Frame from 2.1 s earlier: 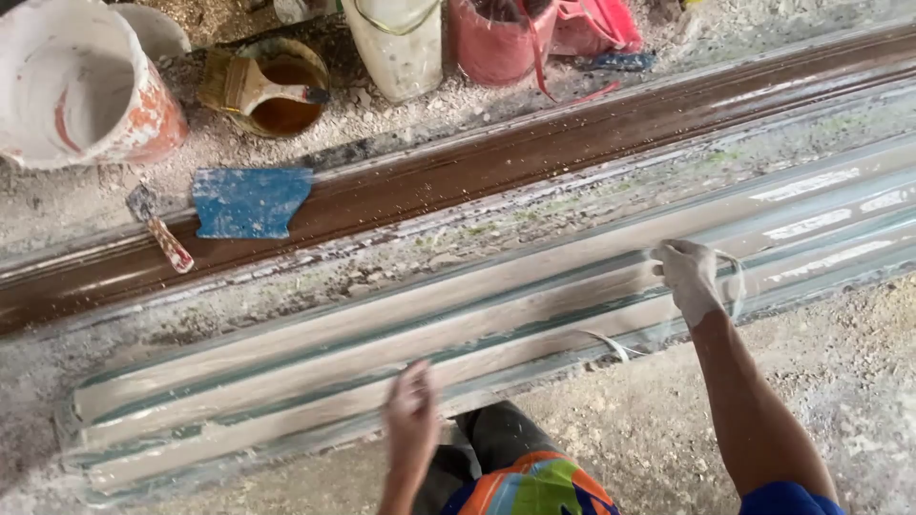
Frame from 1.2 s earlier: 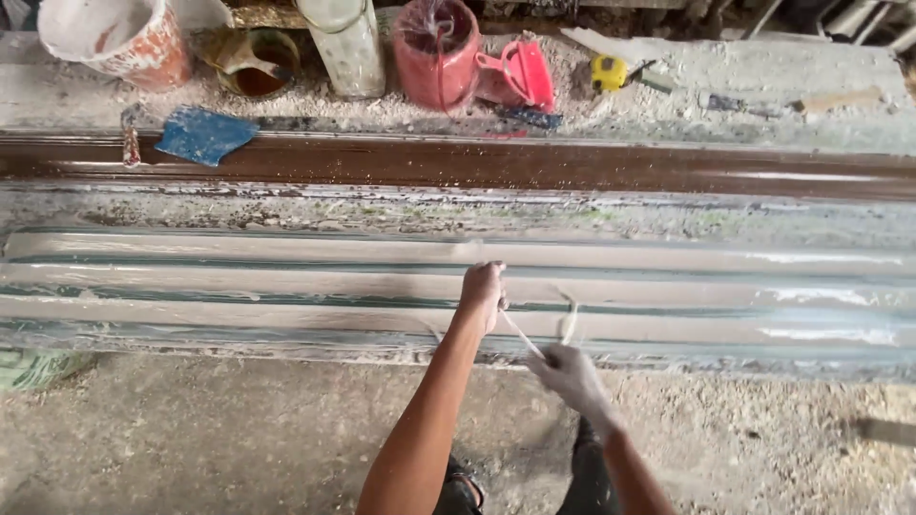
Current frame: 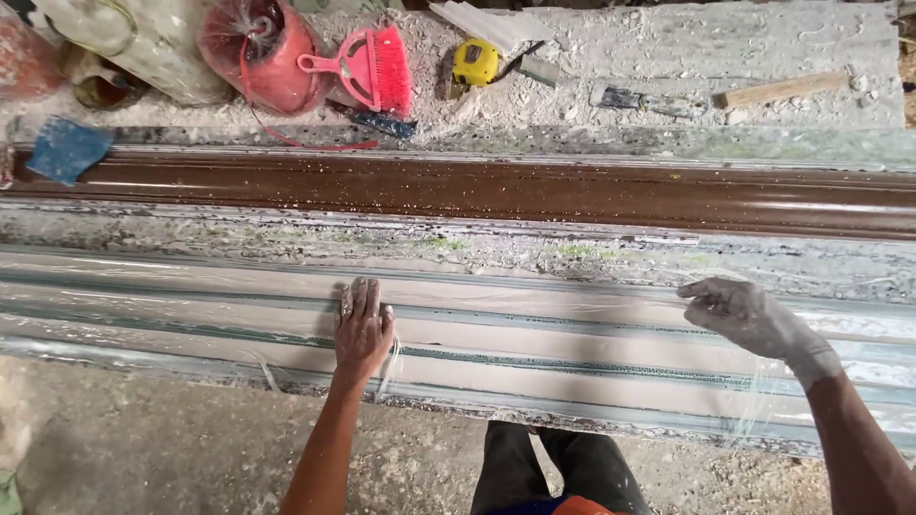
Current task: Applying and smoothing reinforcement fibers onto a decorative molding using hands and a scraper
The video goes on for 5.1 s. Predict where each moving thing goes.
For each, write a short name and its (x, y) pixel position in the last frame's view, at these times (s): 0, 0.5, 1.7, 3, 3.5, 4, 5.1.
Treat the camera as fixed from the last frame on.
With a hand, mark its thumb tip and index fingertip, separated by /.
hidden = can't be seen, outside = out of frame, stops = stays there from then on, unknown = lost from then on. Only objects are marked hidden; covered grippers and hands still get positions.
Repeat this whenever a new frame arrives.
white fiber strand bundle: (544, 293) (585, 302) (863, 336) hidden hidden hidden hidden
left hand: (390, 310)/(375, 280) (399, 314)/(380, 283) (848, 375)/(817, 329) outside outside outside (900, 379)/(912, 346)
right hand: (689, 315)/(678, 298) (772, 326)/(766, 307) outside outside outside outside outside

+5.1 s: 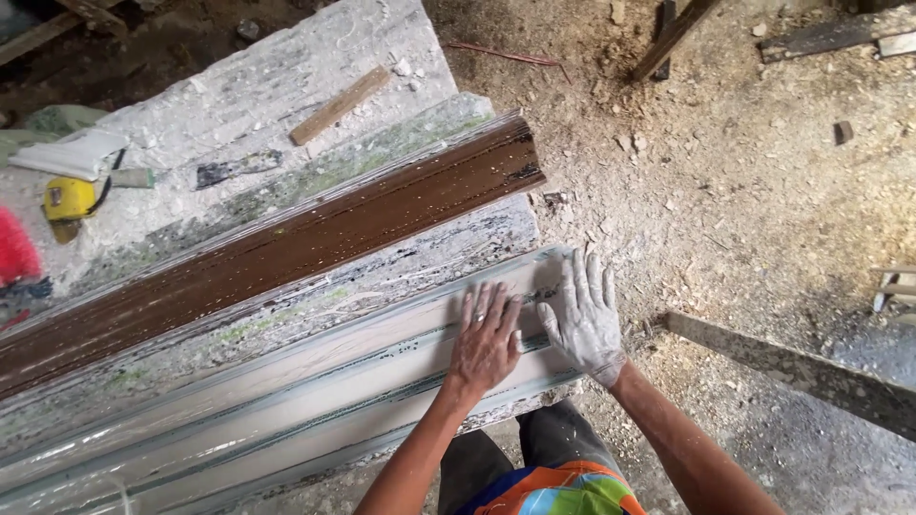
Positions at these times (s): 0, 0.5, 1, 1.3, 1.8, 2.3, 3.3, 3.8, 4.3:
white fiber strand bundle: (123, 495) (123, 495) (123, 495) (119, 492) (113, 488) (156, 507) (339, 399) (437, 352) (506, 328)
left hand: (516, 331)/(519, 296) (393, 368)/(373, 336) (206, 431)/(179, 408) (120, 482)/(93, 480) (132, 498)/(143, 503) (119, 464)/(119, 482) (203, 470)/(164, 455) (359, 427)/(333, 398) (487, 353)/(485, 329)
right hand: (540, 306)/(564, 262) (474, 349)/(489, 302) (290, 422)/(293, 376) (193, 471)/(189, 429) outside/(126, 486) outside/(209, 512) (497, 340)/(500, 329) (545, 323)/(561, 321) (527, 316)/(534, 313)

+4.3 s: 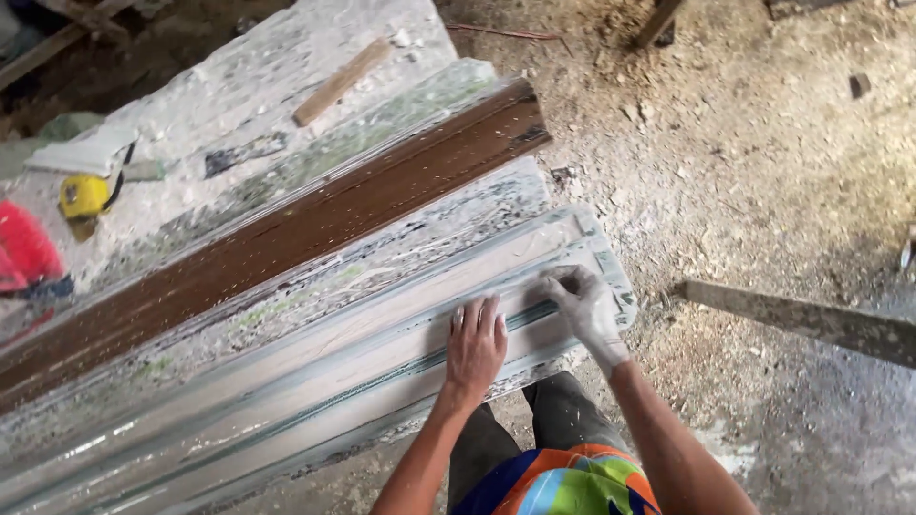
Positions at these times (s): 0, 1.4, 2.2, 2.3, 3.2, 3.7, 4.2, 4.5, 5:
white fiber strand bundle: (521, 293) (566, 273) hidden hidden hidden hidden hidden hidden hidden
left hand: (503, 320)/(499, 297) (551, 273)/(545, 273) (443, 381)/(420, 347) (406, 393)/(383, 363) outside outside/(206, 504) outside outside (205, 512)/(209, 498)
right hand: (541, 279)/(549, 277) (572, 274)/(599, 267) (495, 357)/(512, 305) (466, 372)/(477, 321) outside/(161, 488) outside outside outside outside

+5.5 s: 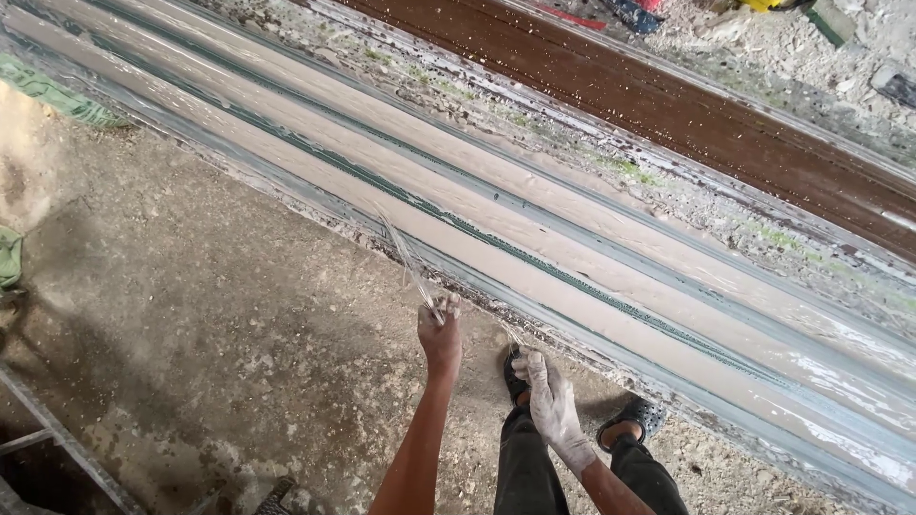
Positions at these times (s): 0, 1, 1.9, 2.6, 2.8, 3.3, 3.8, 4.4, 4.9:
white fiber strand bundle: (425, 293) (451, 284) (597, 328) (831, 435) outside outside outside hidden hidden
left hand: (454, 298)/(448, 307) (444, 244)/(445, 254) (455, 274)/(445, 237) (613, 367)/(604, 321) (714, 422)/(708, 374) outside outside outside outside
right hand: (538, 358)/(518, 351) (444, 329)/(457, 323) (721, 382)/(719, 379) outside outside outside outside outside outside

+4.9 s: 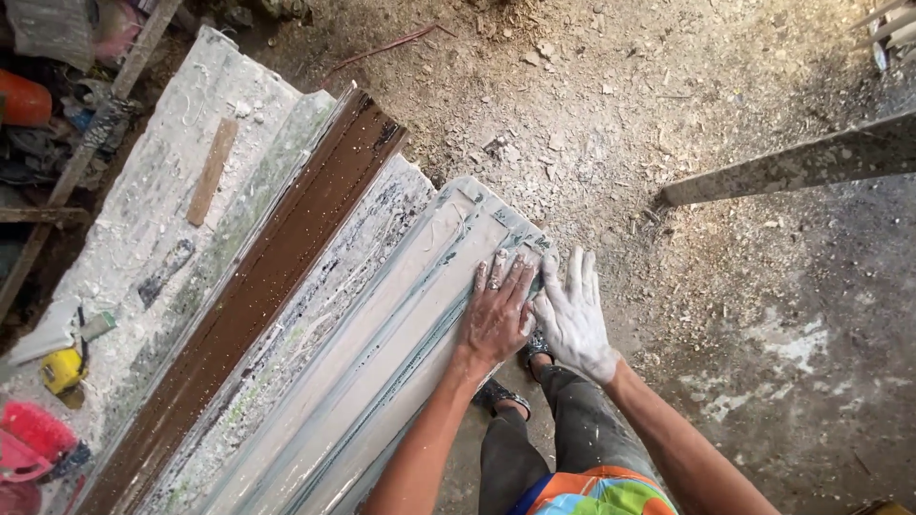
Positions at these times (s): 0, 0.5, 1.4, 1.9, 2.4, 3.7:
left hand: (535, 309)/(533, 264) (542, 274)/(559, 243) (501, 333)/(490, 299) (456, 418)/(428, 388) (396, 482)/(365, 461) outside
right hand: (533, 301)/(545, 257) (572, 280)/(576, 247) (523, 293)/(516, 253) (481, 381)/(466, 331) (406, 473)/(386, 426) (294, 492)/(277, 446)

